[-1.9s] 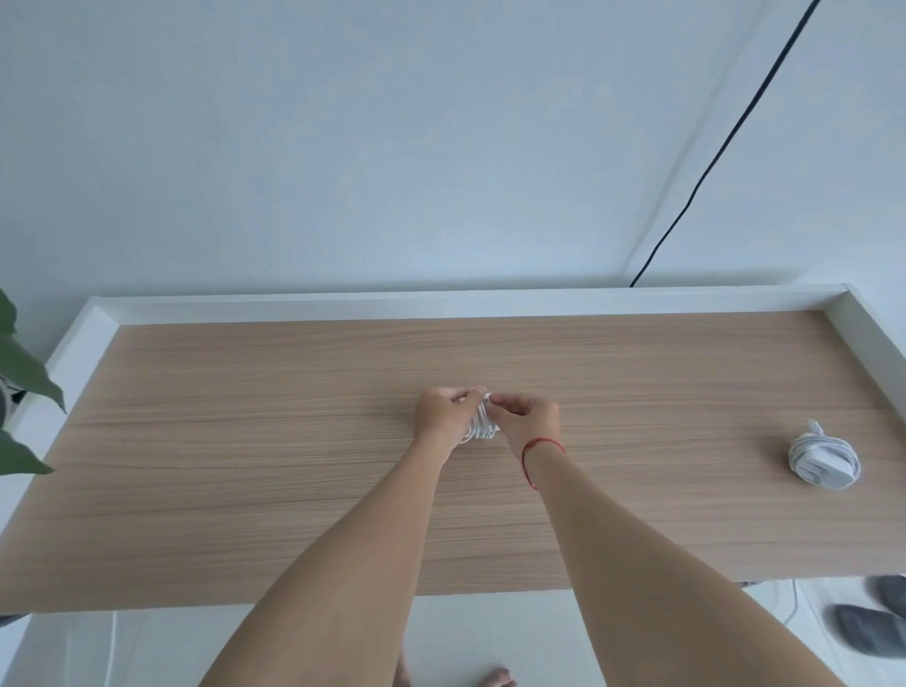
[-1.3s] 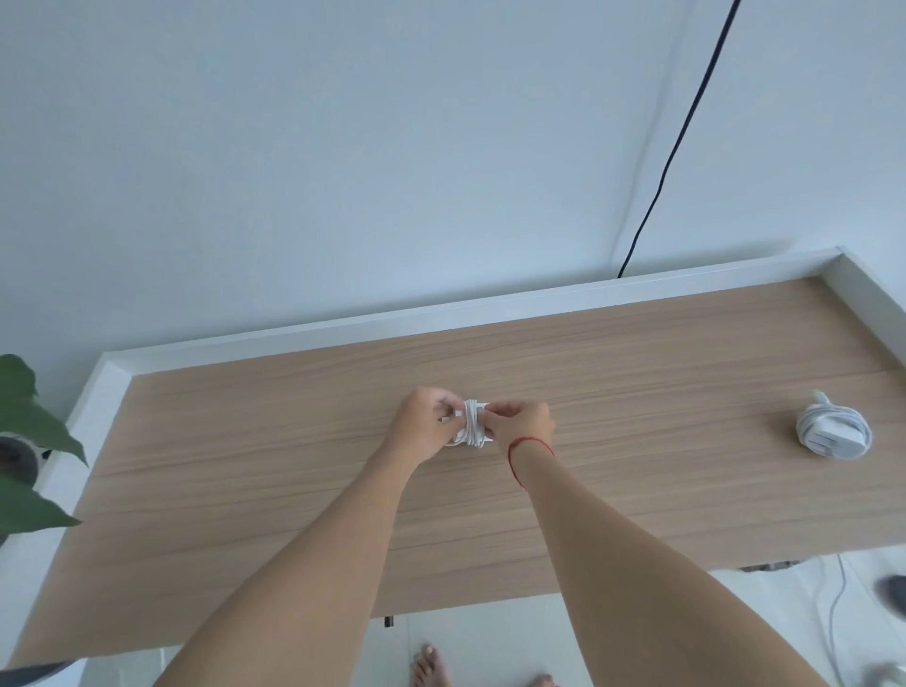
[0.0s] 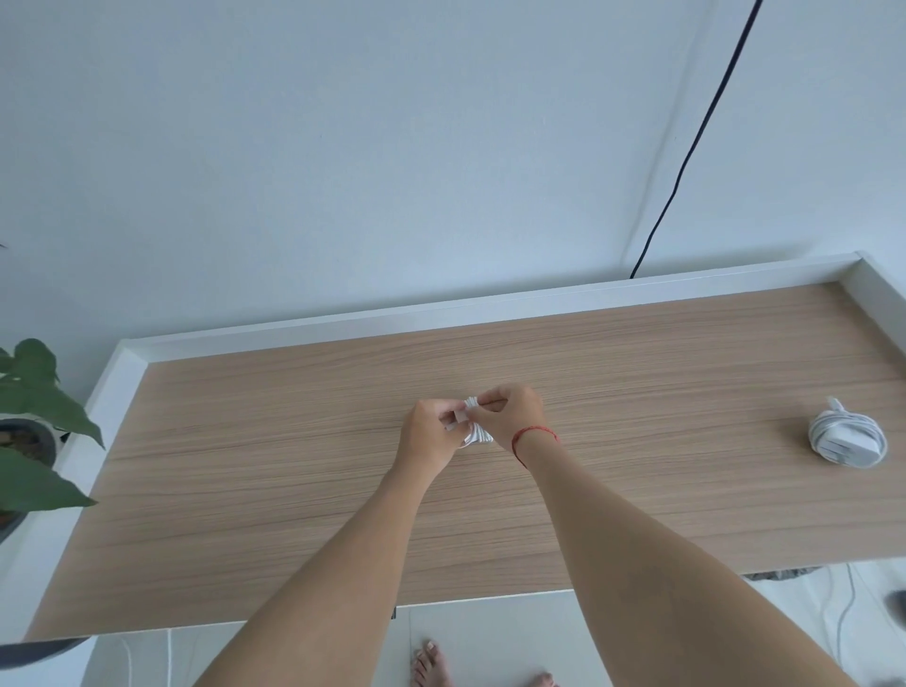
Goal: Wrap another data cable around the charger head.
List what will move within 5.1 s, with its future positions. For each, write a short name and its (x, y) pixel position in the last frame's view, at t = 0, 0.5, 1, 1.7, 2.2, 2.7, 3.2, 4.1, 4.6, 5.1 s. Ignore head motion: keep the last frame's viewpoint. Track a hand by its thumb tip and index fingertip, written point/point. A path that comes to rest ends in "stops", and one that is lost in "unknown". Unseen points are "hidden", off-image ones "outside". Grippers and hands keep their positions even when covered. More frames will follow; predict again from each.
left hand: (472, 424)/(479, 415) (477, 440)/(472, 411) (486, 434)/(485, 415) (486, 433)/(480, 422) (462, 419)/(462, 416) (445, 413)/(449, 409) (459, 420)/(458, 414) (451, 411)/(451, 401) (449, 411)/(453, 422) (444, 419)/(450, 417)
right hand: (470, 411)/(479, 404) (471, 411)/(478, 405) (478, 408)/(483, 399) (486, 410)/(484, 398) (475, 410)/(477, 389) (465, 400)/(473, 386) (460, 402)/(467, 392) (482, 403)/(489, 401) (460, 406)/(491, 399) (458, 402)/(483, 398)

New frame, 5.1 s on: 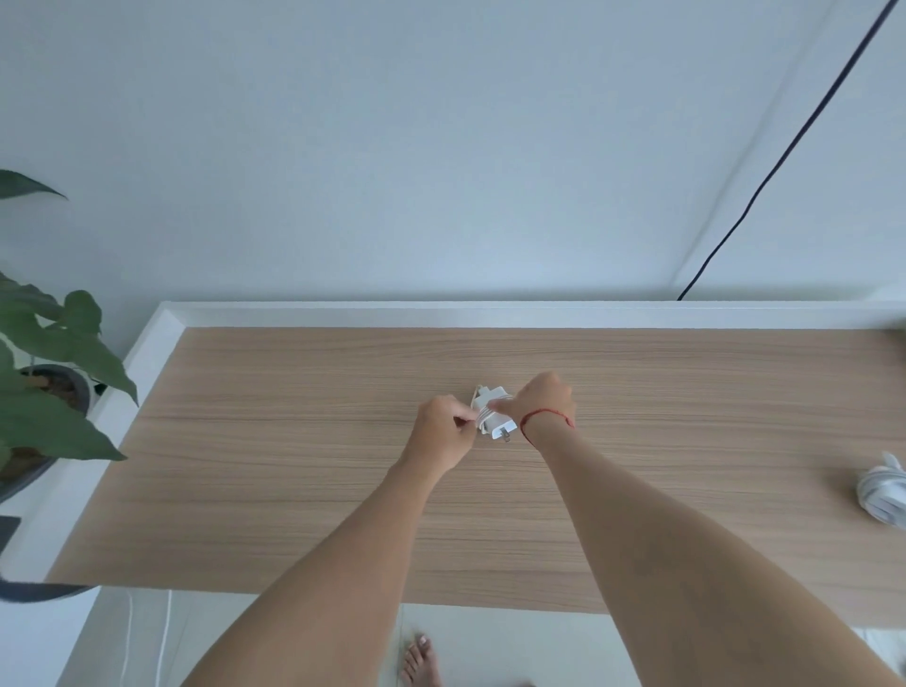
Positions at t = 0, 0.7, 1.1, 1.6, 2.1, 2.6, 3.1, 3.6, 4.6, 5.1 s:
white charger with wrapped cable: (493, 412) (493, 411) (494, 410) (494, 410) (493, 408) (494, 409) (488, 412) (543, 385) (803, 435) (811, 430)
left hand: (472, 421)/(478, 419) (464, 409)/(474, 410) (457, 412)/(471, 420) (468, 411)/(469, 411) (455, 425)/(473, 438) (447, 417)/(450, 406) (478, 396)/(477, 414) (529, 364)/(528, 385) (804, 407)/(802, 431) (823, 413)/(798, 437)
right hand: (488, 406)/(514, 405) (493, 405)/(525, 409) (494, 403)/(523, 410) (492, 399)/(517, 405) (492, 397)/(520, 406) (524, 389)/(526, 416) (505, 401)/(502, 393) (561, 378)/(556, 375) (840, 420)/(819, 429) (850, 428)/(843, 432)

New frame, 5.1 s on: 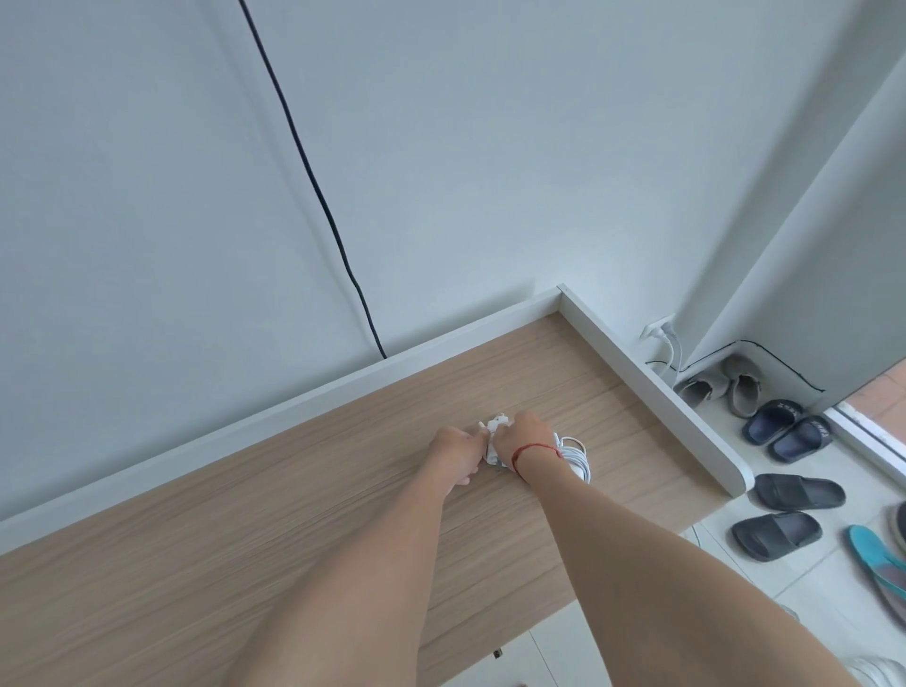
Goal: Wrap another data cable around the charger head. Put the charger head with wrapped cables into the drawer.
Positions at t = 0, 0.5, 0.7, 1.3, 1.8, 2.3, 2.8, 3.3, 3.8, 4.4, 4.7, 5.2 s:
white charger with wrapped cable: (572, 459) (572, 459) (572, 459) (572, 459) (572, 459) (572, 459) (572, 459) (572, 459) (572, 459) (572, 459) (557, 457) (551, 454)
white drawer with wooden front: hidden (380, 671) (380, 671) (380, 671) (352, 681) (363, 679) outside outside outside stops
left hand: (488, 426)/(486, 451) (366, 490)/(358, 513) (250, 605)/(251, 613) outside outside outside outside outside outside (353, 608)/(348, 575) (483, 478)/(460, 444) (530, 452)/(503, 422)
right hand: (509, 430)/(516, 430) (404, 469)/(420, 458) (304, 585)/(333, 548) outside outside outside outside outside outside (431, 591)/(450, 546) (545, 484)/(561, 449) (531, 477)/(556, 441)

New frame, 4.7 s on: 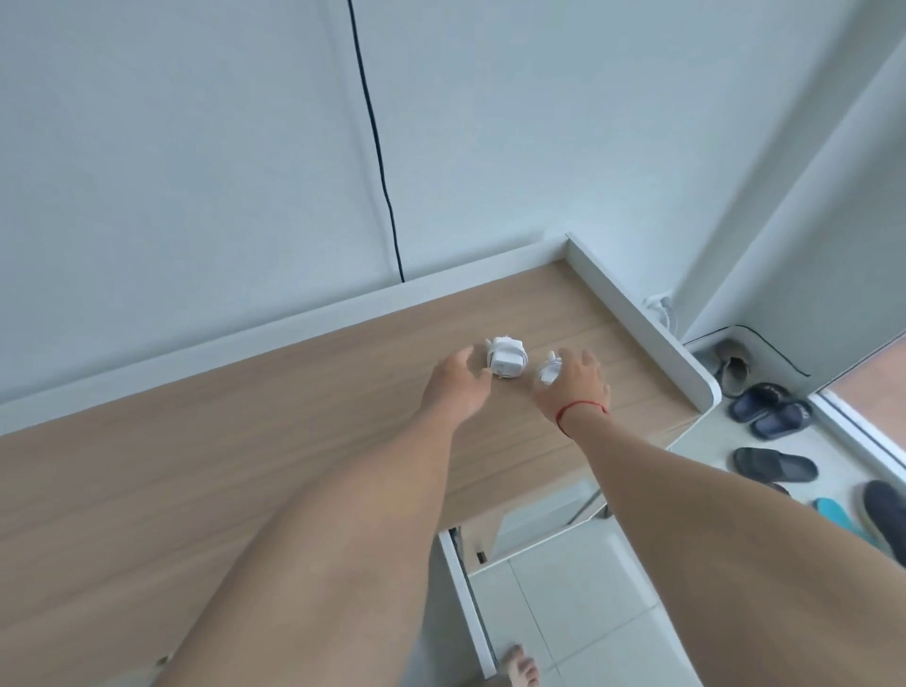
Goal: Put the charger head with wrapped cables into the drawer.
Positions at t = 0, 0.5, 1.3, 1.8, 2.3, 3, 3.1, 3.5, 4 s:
white charger with wrapped cable: (507, 357) (512, 351) (300, 612) outside outside outside outside hidden hidden
white charger with wrapped cable: (552, 370) (547, 372) (383, 563) (340, 686) outside outside outside hidden hidden
white drawer with wooden front: (444, 630) (444, 630) (444, 630) (444, 630) (444, 630) (345, 650) (338, 640) (331, 612) (320, 619)
left hand: (488, 368)/(469, 345) (529, 362)/(507, 340) (342, 611)/(308, 575) outside/(282, 684) outside/(290, 663) outside/(268, 666) outside/(251, 630) (285, 627)/(263, 562) (282, 595)/(267, 557)
right hand: (540, 378)/(556, 355) (528, 383)/(553, 358) (350, 609)/(380, 541) outside/(351, 646) outside/(344, 652) outside/(341, 611) (359, 653)/(338, 575) (357, 584)/(342, 535) (335, 583)/(339, 531)

